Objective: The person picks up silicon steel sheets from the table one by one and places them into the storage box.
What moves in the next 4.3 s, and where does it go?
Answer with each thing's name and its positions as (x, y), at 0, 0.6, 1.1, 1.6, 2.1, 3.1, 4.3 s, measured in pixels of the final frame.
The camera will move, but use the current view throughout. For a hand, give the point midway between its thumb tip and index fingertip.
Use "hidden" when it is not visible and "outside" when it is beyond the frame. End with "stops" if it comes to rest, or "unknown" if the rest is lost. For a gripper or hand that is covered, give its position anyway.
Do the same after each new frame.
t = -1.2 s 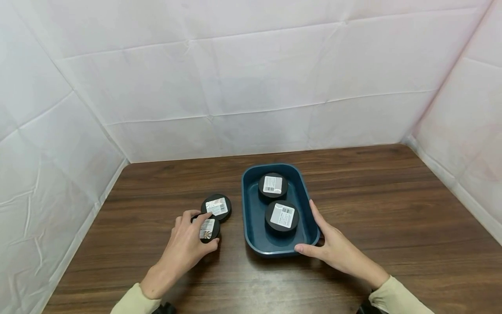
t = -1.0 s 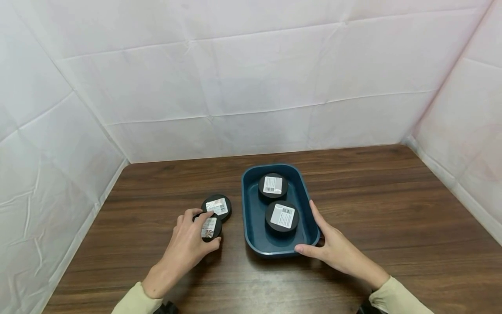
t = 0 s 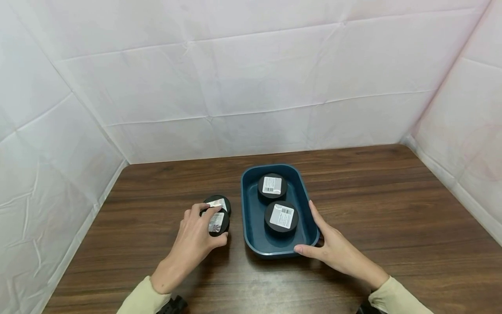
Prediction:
black round silicon steel sheet pack with white label: (216, 222) (219, 219) (225, 215) (234, 210) (245, 207) (256, 201) (265, 192)
left hand: (227, 217) (230, 214) (236, 211) (246, 206) (256, 203) (266, 198) (274, 191)

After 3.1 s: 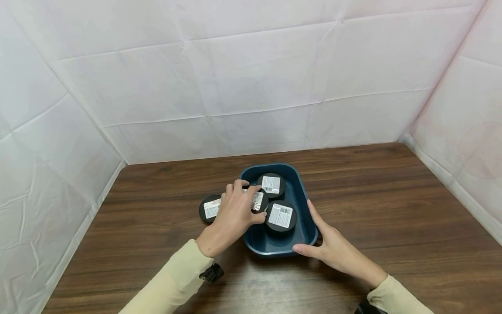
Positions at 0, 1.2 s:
black round silicon steel sheet pack with white label: (255, 201) (264, 192)
left hand: (265, 198) (273, 190)

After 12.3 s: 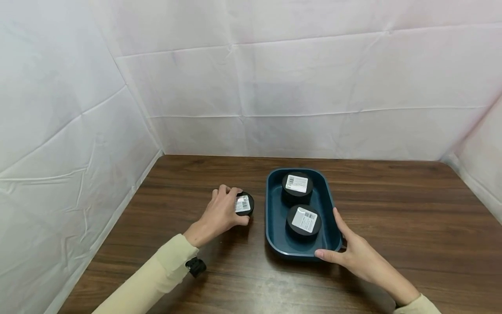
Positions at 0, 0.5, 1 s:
black round silicon steel sheet pack with white label: (241, 204) (245, 205) (255, 206)
left hand: (247, 202) (250, 203) (263, 205)

